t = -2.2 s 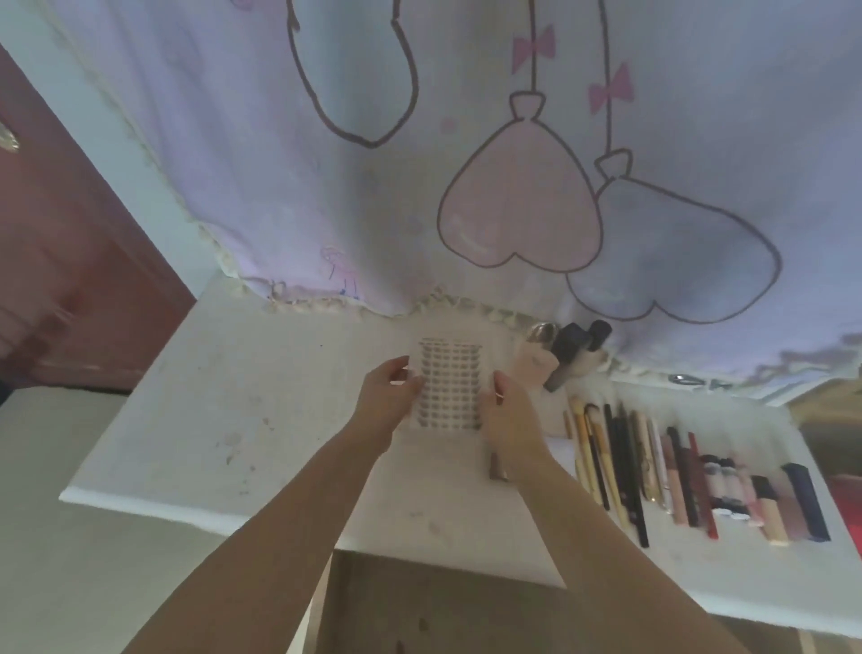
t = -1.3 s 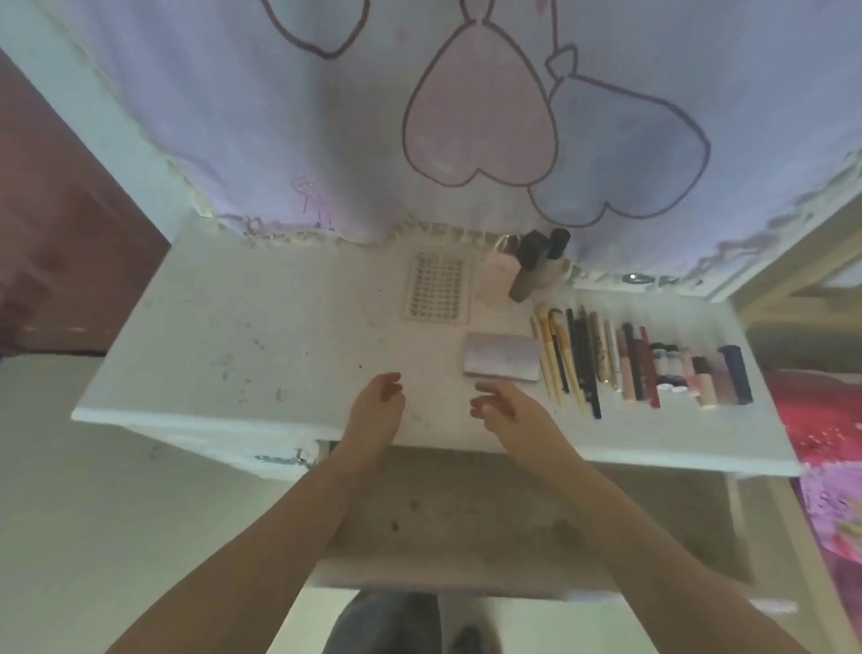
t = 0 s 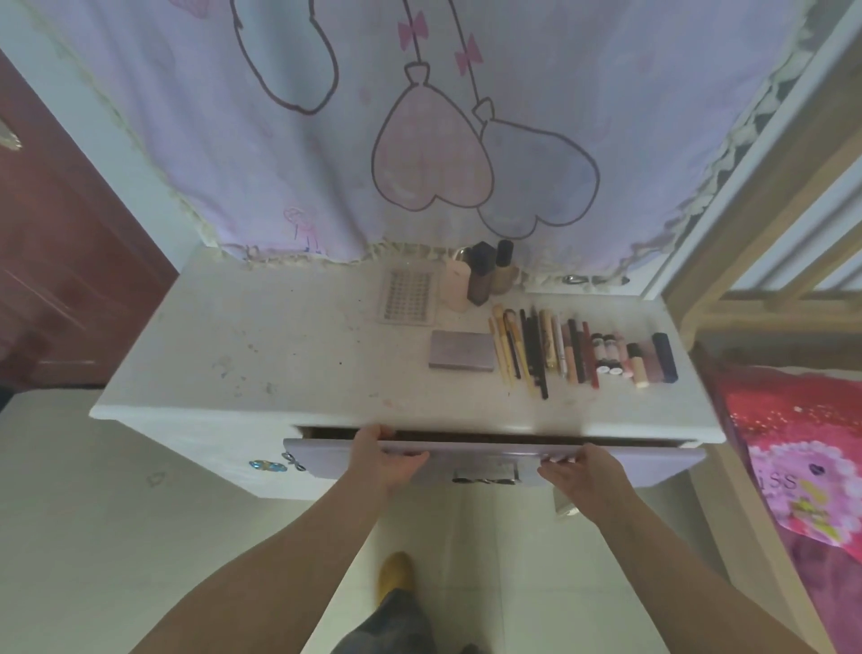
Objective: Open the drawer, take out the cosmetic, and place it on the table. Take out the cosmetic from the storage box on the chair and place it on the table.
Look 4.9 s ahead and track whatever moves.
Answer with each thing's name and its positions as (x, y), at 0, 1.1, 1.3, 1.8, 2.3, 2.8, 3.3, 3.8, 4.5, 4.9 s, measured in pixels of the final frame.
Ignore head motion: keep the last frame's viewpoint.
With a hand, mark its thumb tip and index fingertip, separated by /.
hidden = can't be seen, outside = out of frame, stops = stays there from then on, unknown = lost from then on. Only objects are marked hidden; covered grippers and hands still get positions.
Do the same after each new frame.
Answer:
left hand: (399, 437)/(400, 432) (476, 382)/(477, 366) (503, 428)/(509, 385) (494, 632)/(537, 600) outside unknown
right hand: (566, 465)/(572, 454) (530, 402)/(538, 377) (540, 454)/(558, 431) outside outside unknown

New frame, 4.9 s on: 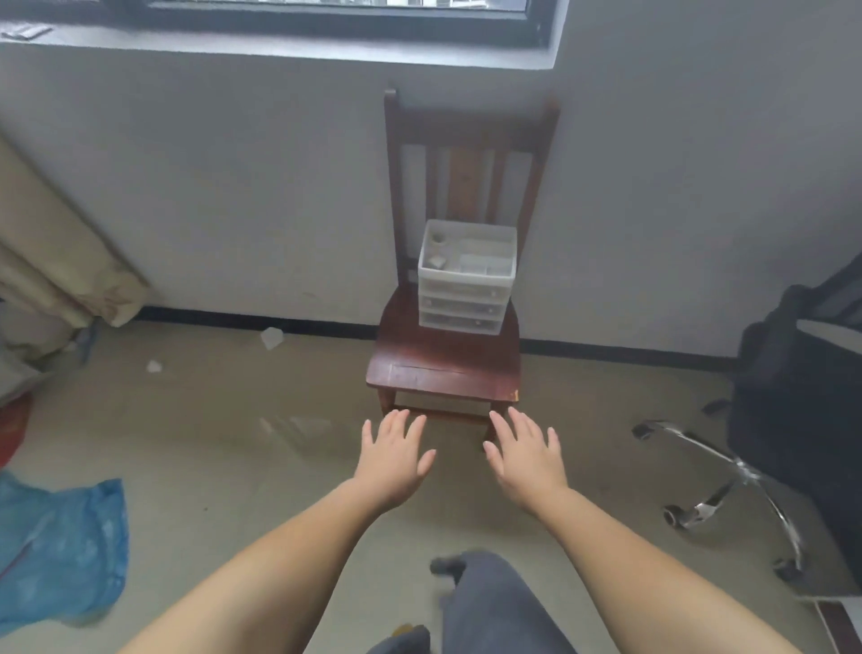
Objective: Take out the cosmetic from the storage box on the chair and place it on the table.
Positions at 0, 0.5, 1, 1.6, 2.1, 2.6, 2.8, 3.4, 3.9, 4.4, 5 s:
pink blush compact: hidden (438, 244) hidden hidden (415, 249) (293, 364) (214, 540) outside hidden hidden hidden
small round white jar: (438, 237) (438, 237) (441, 240) (444, 244) (434, 231) (304, 331) (220, 480) outside hidden hidden hidden
small clear square eyeshadow case: hidden (439, 242) hidden hidden (405, 246) (282, 366) (199, 556) hidden hidden hidden hidden
left hand: (429, 444)/(417, 410) (451, 266)/(440, 254) (437, 262)/(434, 257) (444, 270)/(438, 255) (413, 241)/(408, 252) (286, 365)/(290, 367) (204, 545)/(206, 539) outside unknown
right hand: (489, 437)/(494, 407) (474, 256)/(473, 245) (438, 244)/(431, 238) (448, 244)/(440, 238) (435, 234)/(427, 221) (314, 331)/(287, 322) (231, 482)/(189, 481) outside unknown

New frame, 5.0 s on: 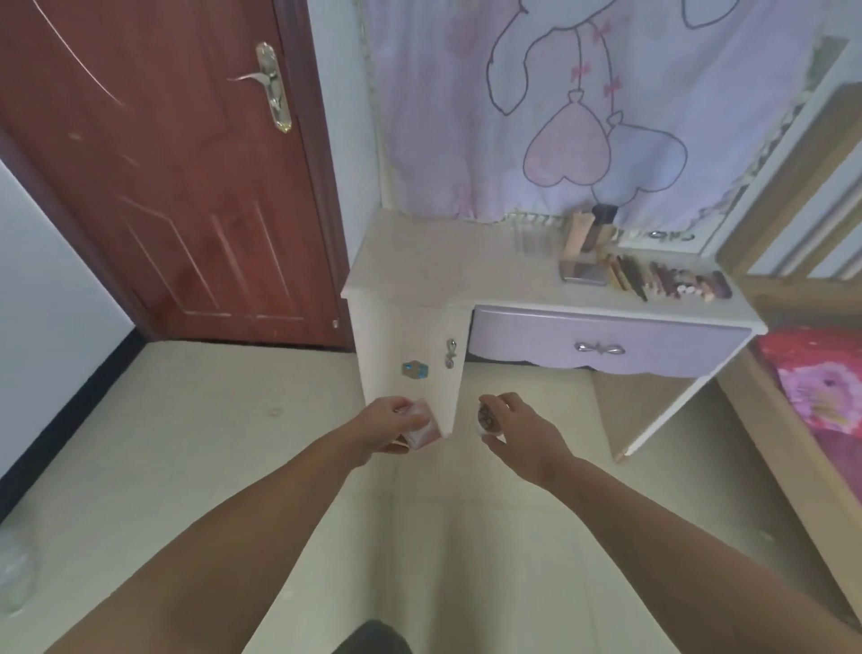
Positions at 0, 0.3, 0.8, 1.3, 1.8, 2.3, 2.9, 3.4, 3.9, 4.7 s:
pink blush compact: (422, 427) (440, 313) (477, 233) (486, 234) (484, 232) (484, 232) (484, 232) hidden hidden hidden
small round white jar: (488, 418) (487, 315) (502, 237) (503, 236) (505, 232) (505, 232) (505, 232) hidden hidden hidden
small clear square eyeshadow case: hidden hidden (470, 215) (481, 213) (464, 216) (464, 217) (462, 195) hidden hidden hidden
left hand: (424, 418)/(425, 414) (439, 303)/(428, 301) (477, 226)/(474, 229) (485, 230)/(474, 227) (460, 222)/(461, 226) (458, 224)/(458, 225) (570, 249)/(580, 248) outside outside unknown
right hand: (486, 430)/(482, 396) (485, 324)/(483, 302) (501, 242)/(505, 229) (505, 240)/(504, 230) (488, 275)/(485, 263) (490, 267)/(485, 260) (583, 277)/(598, 279) outside outside unknown

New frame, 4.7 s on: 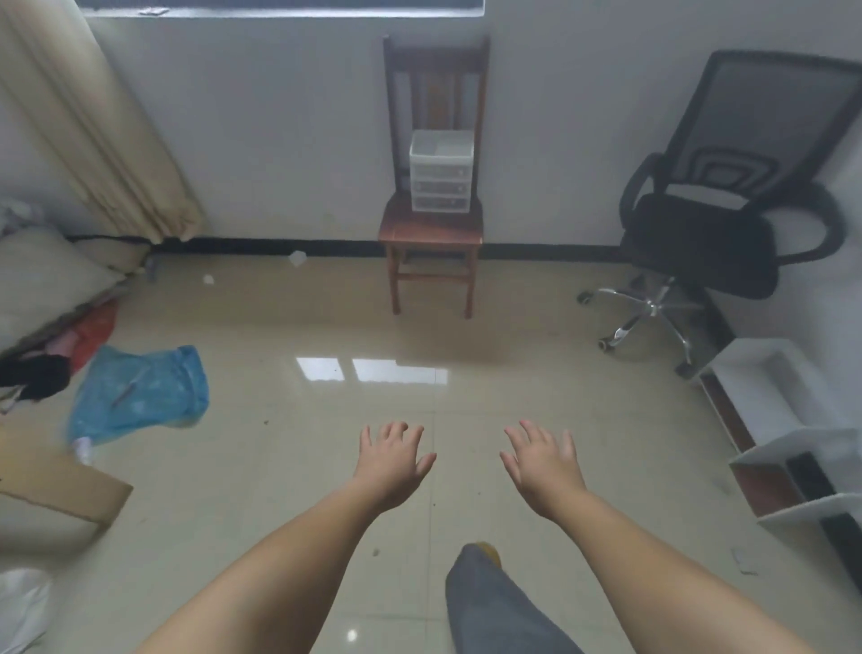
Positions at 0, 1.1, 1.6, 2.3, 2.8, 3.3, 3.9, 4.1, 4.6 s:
clear plastic organizer drawer: (440, 171) (440, 171) (440, 171) (442, 182) (443, 196) (440, 185) (440, 185) (441, 181) (439, 168)
clear rectangular makeup compact: hidden hidden hidden hidden (429, 173) (435, 193) (425, 192) (426, 202) (427, 188)
left hand: (431, 449)/(418, 427) (427, 172)/(421, 170) (420, 162)/(422, 159) (420, 164)/(424, 168) (422, 161)/(425, 165) (430, 190)/(437, 183) (431, 179)/(429, 192) (431, 191)/(428, 196) (431, 180)/(428, 177)
right hand: (505, 448)/(507, 426) (462, 179)/(464, 179) (443, 173)/(443, 178) (441, 184)/(443, 182) (441, 204)/(442, 204) (450, 192)/(450, 187) (445, 178)/(447, 191) (446, 188)/(452, 192) (444, 177)/(450, 175)

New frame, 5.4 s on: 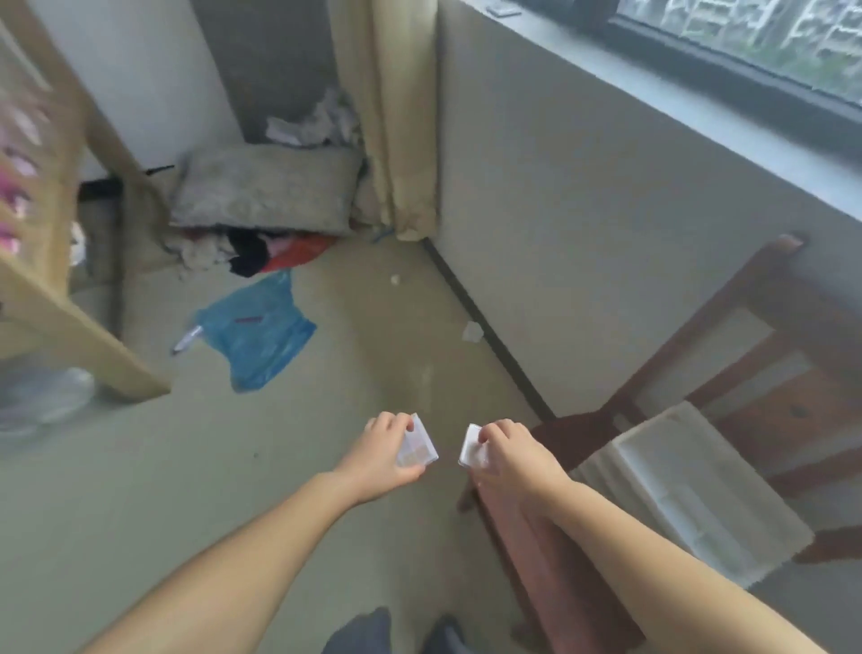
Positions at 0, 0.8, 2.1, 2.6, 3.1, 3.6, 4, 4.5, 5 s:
clear rectangular makeup compact: (418, 444) outside hidden hidden hidden hidden hidden hidden hidden
clear square pink eyeshadow palette: (474, 446) outside hidden hidden hidden hidden hidden hidden hidden
left hand: (424, 460)/(412, 426) outside unknown
right hand: (478, 460)/(484, 437) outside unknown

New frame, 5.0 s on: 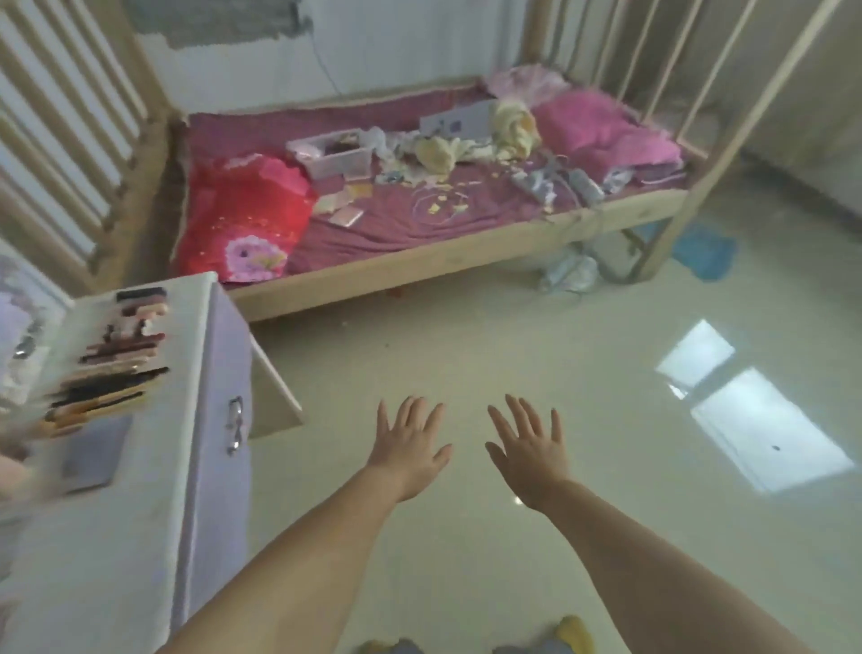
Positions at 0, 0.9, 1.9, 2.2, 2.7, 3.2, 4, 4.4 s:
left hand: (450, 437)/(439, 397) outside outside outside outside outside outside outside
right hand: (488, 440)/(491, 402) outside outside outside outside outside outside outside

